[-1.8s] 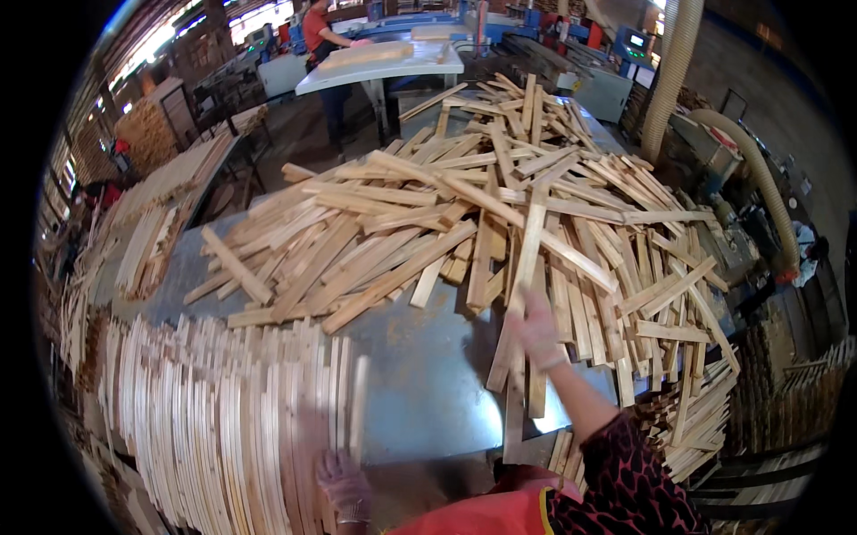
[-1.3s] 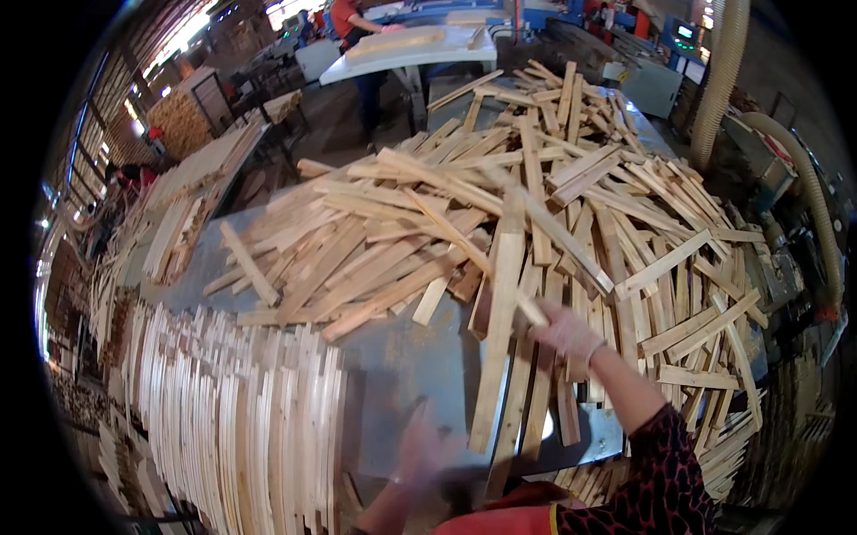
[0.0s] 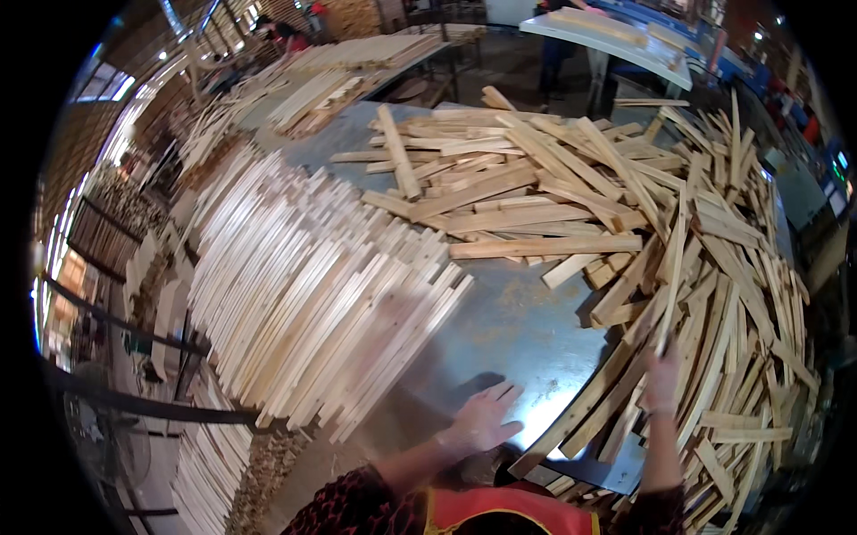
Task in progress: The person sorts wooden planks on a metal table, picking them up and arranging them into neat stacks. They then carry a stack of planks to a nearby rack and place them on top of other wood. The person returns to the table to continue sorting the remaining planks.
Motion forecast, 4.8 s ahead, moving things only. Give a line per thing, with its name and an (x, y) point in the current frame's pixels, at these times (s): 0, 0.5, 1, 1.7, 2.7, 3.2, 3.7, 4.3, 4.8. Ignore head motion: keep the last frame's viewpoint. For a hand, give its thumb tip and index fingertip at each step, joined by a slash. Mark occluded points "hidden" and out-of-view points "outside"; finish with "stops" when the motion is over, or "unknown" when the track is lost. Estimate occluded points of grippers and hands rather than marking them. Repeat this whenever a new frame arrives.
pale wooden plank: (674, 274) (388, 318) hidden hidden hidden hidden hidden hidden hidden
pale wooden plank: hidden hidden (686, 335) (487, 323) (438, 341) hidden hidden hidden hidden
pale wooden plank: hidden hidden hidden (728, 331) (448, 348) hidden hidden hidden hidden
long wooden plank: hidden hidden hidden hidden hidden (661, 302) (609, 325) (430, 372) hidden
pale wooden plank: hidden hidden hidden hidden hidden hidden (694, 291) (465, 358) (456, 364)
left hand: (517, 427)/(515, 387) (368, 365)/(368, 343) (406, 400)/(400, 361) (468, 392)/(459, 363) (422, 392)/(421, 371) (531, 405)/(529, 389) (568, 414)/(570, 402) (450, 472)/(438, 436) (505, 454)/(494, 412)
right hand: (646, 348)/(662, 329) (527, 427)/(546, 393) (661, 379)/(692, 365) (703, 377)/(724, 368) (489, 369)/(489, 357) (656, 351)/(670, 332) (673, 352)/(684, 332) (446, 394)/(470, 383) (625, 348)/(651, 335)

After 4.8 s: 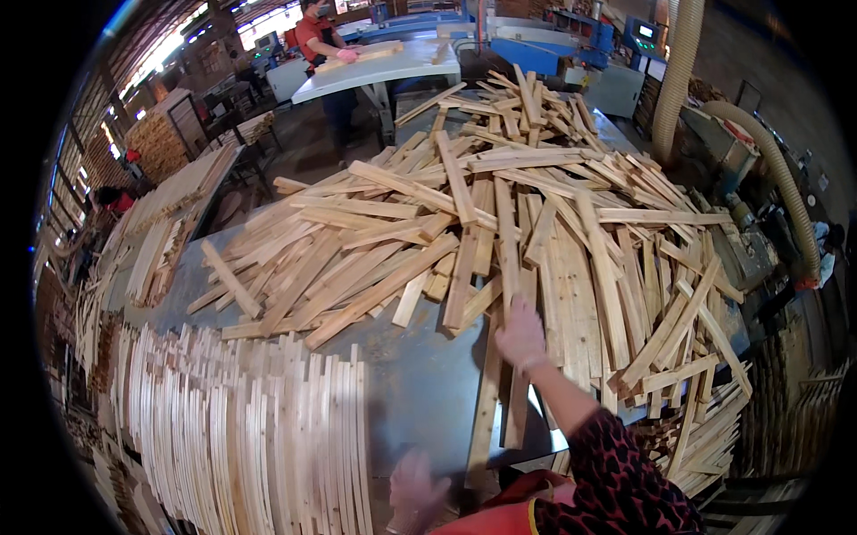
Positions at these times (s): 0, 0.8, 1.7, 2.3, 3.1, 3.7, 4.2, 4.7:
tan wooden plank: (509, 251) (403, 406) (375, 434) hidden hidden hidden hidden hidden
pale wooden plank: hidden (506, 360) (529, 336) (581, 317) (396, 416) (394, 418) hidden hidden
knotty wooden plank: (487, 395) (487, 395) (487, 395) (490, 363) (370, 439) hidden hidden hidden
tan wooden plank: hidden hidden hidden hidden (398, 226) (398, 221) (428, 392) (258, 459)
left hand: (454, 480)/(422, 452) (419, 486)/(406, 465) (441, 473)/(420, 445) (492, 452)/(466, 422) (406, 489)/(385, 468) (397, 474)/(391, 457) (409, 476)/(394, 459) (273, 495)/(260, 488)
right hand: (495, 333)/(513, 307) (509, 384)/(517, 354) (526, 418)/(540, 380) (572, 335)/(596, 310) (396, 425)/(408, 414) (442, 277)/(445, 244) (441, 443)/(437, 430) (497, 342)/(503, 306)

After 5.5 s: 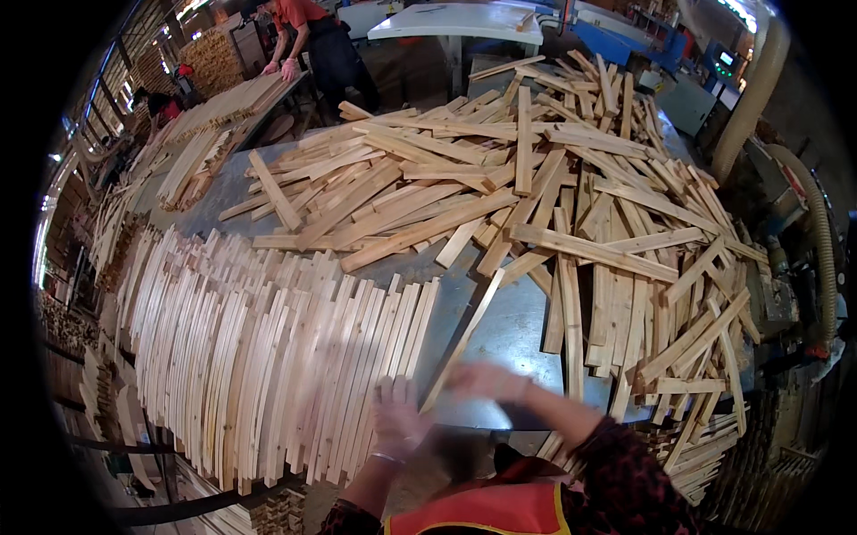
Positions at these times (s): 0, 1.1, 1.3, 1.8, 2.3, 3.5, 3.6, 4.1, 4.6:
thin wooden plank: (465, 337) (266, 353) (250, 369) hidden hidden hidden hidden hidden hidden
tan wooden plank: hidden (554, 320) (558, 311) (501, 343) (467, 366) (417, 398) (417, 398) hidden hidden
long wooden plank: hidden hidden hidden hidden (490, 200) (356, 381) (356, 379) (357, 392) (357, 373)
yellowish knotty plank: hidden hidden hidden hidden (505, 209) (509, 220) (506, 220) (446, 307) (429, 358)
left hand: (437, 410)/(414, 383) (261, 409)/(255, 396) (243, 420)/(226, 398) (492, 427)/(461, 393) (459, 435)/(447, 410) (357, 412)/(345, 409) (357, 417)/(346, 417) (357, 417)/(366, 404) (374, 396)/(379, 376)
right hand: (462, 387)/(461, 379) (466, 383)/(470, 359) (541, 337)/(560, 313) (511, 381)/(520, 352) (526, 291)/(527, 267) (462, 267)/(463, 270) (464, 265)/(466, 267) (500, 406)/(491, 391) (464, 436)/(457, 422)

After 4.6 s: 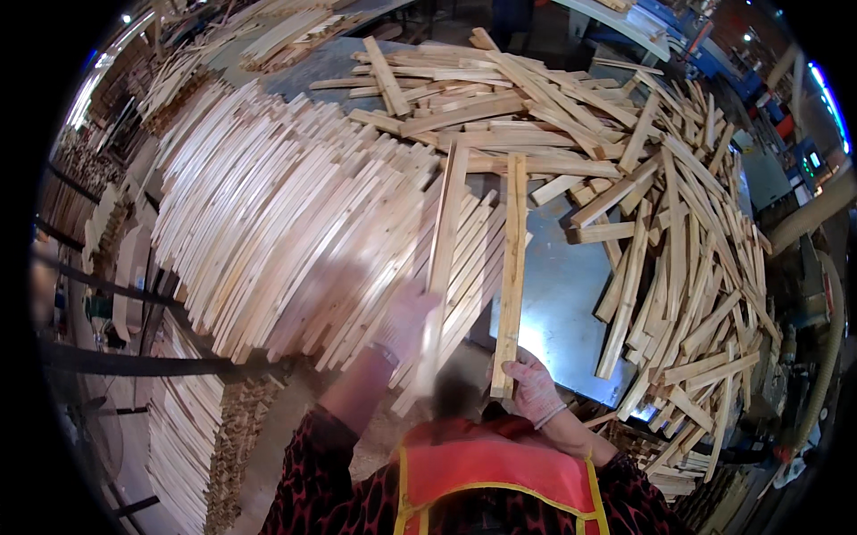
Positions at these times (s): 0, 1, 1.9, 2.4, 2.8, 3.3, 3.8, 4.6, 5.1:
long wooden plank: (441, 261) (394, 284) hidden hidden hidden hidden hidden hidden hidden
tan wooden plank: hidden hidden (532, 236) (486, 268) (435, 254) (293, 198) hidden hidden hidden
brown wooden plank: hidden hidden hidden hidden hidden hidden (634, 176) (637, 186) (634, 194)
left hand: (452, 288)/(458, 273) (415, 316)/(402, 299) (528, 259)/(517, 242) (489, 327)/(496, 303) (415, 309)/(405, 287) (267, 260)/(262, 230) (281, 256)/(295, 230) (459, 328)/(463, 303) (461, 345)/(462, 316)
right hand: (507, 365)/(501, 350) (524, 233)/(524, 220) (482, 315)/(485, 297) (495, 306)/(484, 295) (486, 316)/(492, 298) (461, 326)/(479, 304) (583, 298)/(601, 286) (618, 207)/(631, 213) (579, 297)/(572, 287)

